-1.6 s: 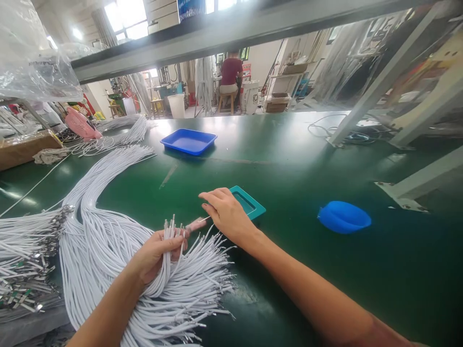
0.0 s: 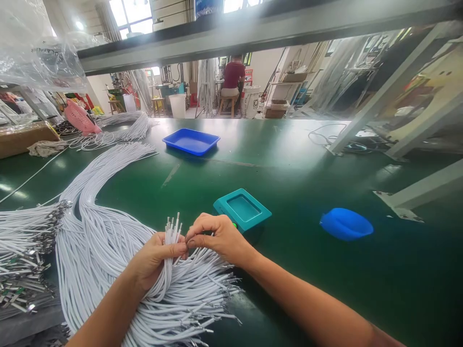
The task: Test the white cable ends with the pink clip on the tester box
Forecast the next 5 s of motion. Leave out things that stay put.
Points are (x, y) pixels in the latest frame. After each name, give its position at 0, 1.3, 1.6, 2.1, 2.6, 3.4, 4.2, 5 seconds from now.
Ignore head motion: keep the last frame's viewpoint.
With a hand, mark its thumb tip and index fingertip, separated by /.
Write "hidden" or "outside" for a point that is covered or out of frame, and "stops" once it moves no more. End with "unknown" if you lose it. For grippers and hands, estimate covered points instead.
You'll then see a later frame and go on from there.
bunch of white cables: (169, 256) (169, 253) (170, 254) (170, 252) (172, 250) (177, 250) (173, 258) (172, 256)
left hand: (188, 247)/(186, 251) (187, 238)/(186, 241) (188, 239)/(189, 243) (186, 236)/(185, 240) (190, 235)/(189, 225) (194, 239)/(191, 229) (191, 242)/(192, 246) (189, 242)/(189, 242)
right hand: (186, 244)/(186, 242) (194, 228)/(189, 229) (191, 233)/(189, 235) (194, 227)/(190, 234) (209, 225)/(205, 226) (207, 226)/(206, 225) (202, 219)/(198, 219) (193, 233)/(190, 236)

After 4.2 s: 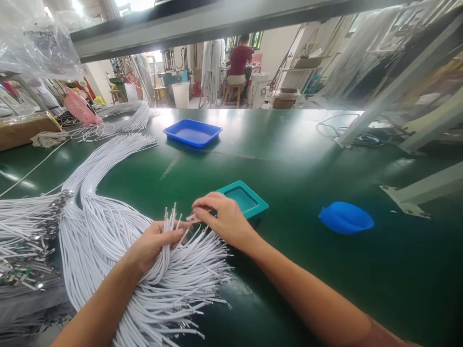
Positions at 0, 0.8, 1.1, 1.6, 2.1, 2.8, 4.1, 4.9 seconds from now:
left hand: (185, 231)/(187, 235) (183, 232)/(184, 231) (184, 229)/(183, 237) (183, 229)/(185, 232) (186, 224)/(186, 225) (190, 229)/(186, 221) (187, 246)/(186, 249) (185, 232)/(180, 230)
right hand: (197, 209)/(194, 210) (187, 223)/(184, 225) (186, 234)/(181, 211) (184, 218)/(184, 225) (192, 221)/(189, 223) (202, 214)/(203, 222) (181, 230)/(184, 230) (183, 223)/(186, 224)

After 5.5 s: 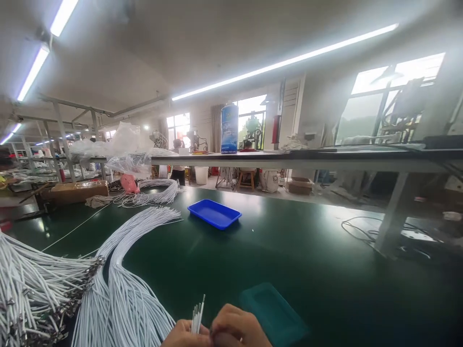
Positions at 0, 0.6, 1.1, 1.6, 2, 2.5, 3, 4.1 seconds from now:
bunch of white cables: (197, 323) (194, 346) (196, 345) (197, 346) outside outside outside outside
left hand: (214, 334)/outside (214, 335)/(213, 342) (217, 329)/(214, 337) (218, 329)/(216, 317) (220, 338)/(214, 323) (218, 343)/(215, 327) (213, 330)/(213, 319) (217, 331)/(214, 332)
right hand: (215, 333)/(212, 335) (216, 324)/(214, 329) (219, 323)/(216, 330) (235, 326)/(229, 326) (227, 323)/(232, 329) (237, 314)/(227, 290) (244, 303)/(236, 282) (220, 324)/(222, 326)

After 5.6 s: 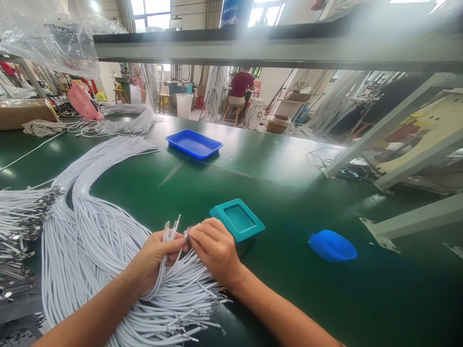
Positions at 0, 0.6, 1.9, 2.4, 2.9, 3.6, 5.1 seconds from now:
bunch of white cables: (166, 255) (165, 255) (161, 258) (161, 272) (158, 267) (163, 264) (166, 261)
left hand: (186, 240)/(185, 247) (188, 238)/(186, 229) (182, 240)/(185, 237) (183, 264)/(187, 269) (178, 254)/(178, 248) (186, 248)/(182, 258) (187, 244)/(187, 245)
right hand: (192, 236)/(185, 241) (203, 234)/(200, 234) (212, 214)/(209, 201) (190, 237)/(188, 258) (189, 248)/(188, 250) (191, 256)/(186, 227) (193, 237)/(191, 246)

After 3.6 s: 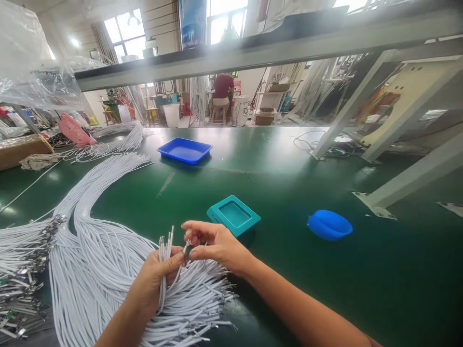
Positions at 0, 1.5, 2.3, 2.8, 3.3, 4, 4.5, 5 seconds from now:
bunch of white cables: (164, 271) (168, 268) (169, 266) (172, 265) (169, 269) stops
left hand: (184, 253)/(183, 263) (186, 249)/(187, 250) (189, 248)/(183, 238) (190, 247)/(183, 239) (187, 251)/(181, 240) (187, 246)/(191, 251) (187, 246)/(188, 253) (188, 250)/(189, 257)
right hand: (188, 258)/(181, 232) (190, 241)/(190, 250) (200, 234)/(198, 234) (203, 235)/(200, 237) (208, 222)/(200, 206) (192, 238)/(193, 241) (191, 240)/(185, 232) (188, 242)/(190, 242)

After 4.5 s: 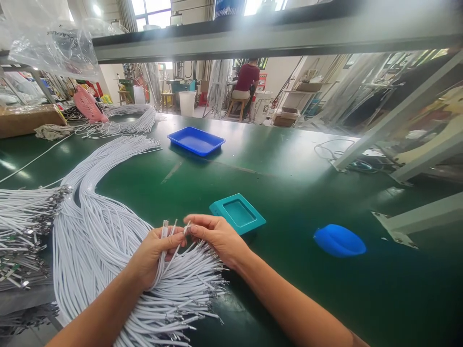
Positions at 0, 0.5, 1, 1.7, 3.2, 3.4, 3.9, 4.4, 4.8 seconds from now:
bunch of white cables: (163, 252) (165, 255) (166, 252) (166, 251) (158, 264) (156, 265) (159, 260) stops
left hand: (186, 235)/(186, 242) (186, 239)/(186, 246) (187, 236)/(184, 238) (188, 234)/(183, 224) (182, 250)/(190, 229) (179, 256)/(184, 225) (184, 247)/(181, 244) (184, 243)/(181, 254) (185, 246)/(181, 254)
right hand: (191, 230)/(186, 221) (188, 231)/(189, 231) (192, 230)/(188, 237) (199, 228)/(196, 225) (202, 219)/(197, 215) (190, 241)/(189, 242) (184, 240)/(187, 239) (187, 254)/(184, 224) (183, 243)/(188, 240)

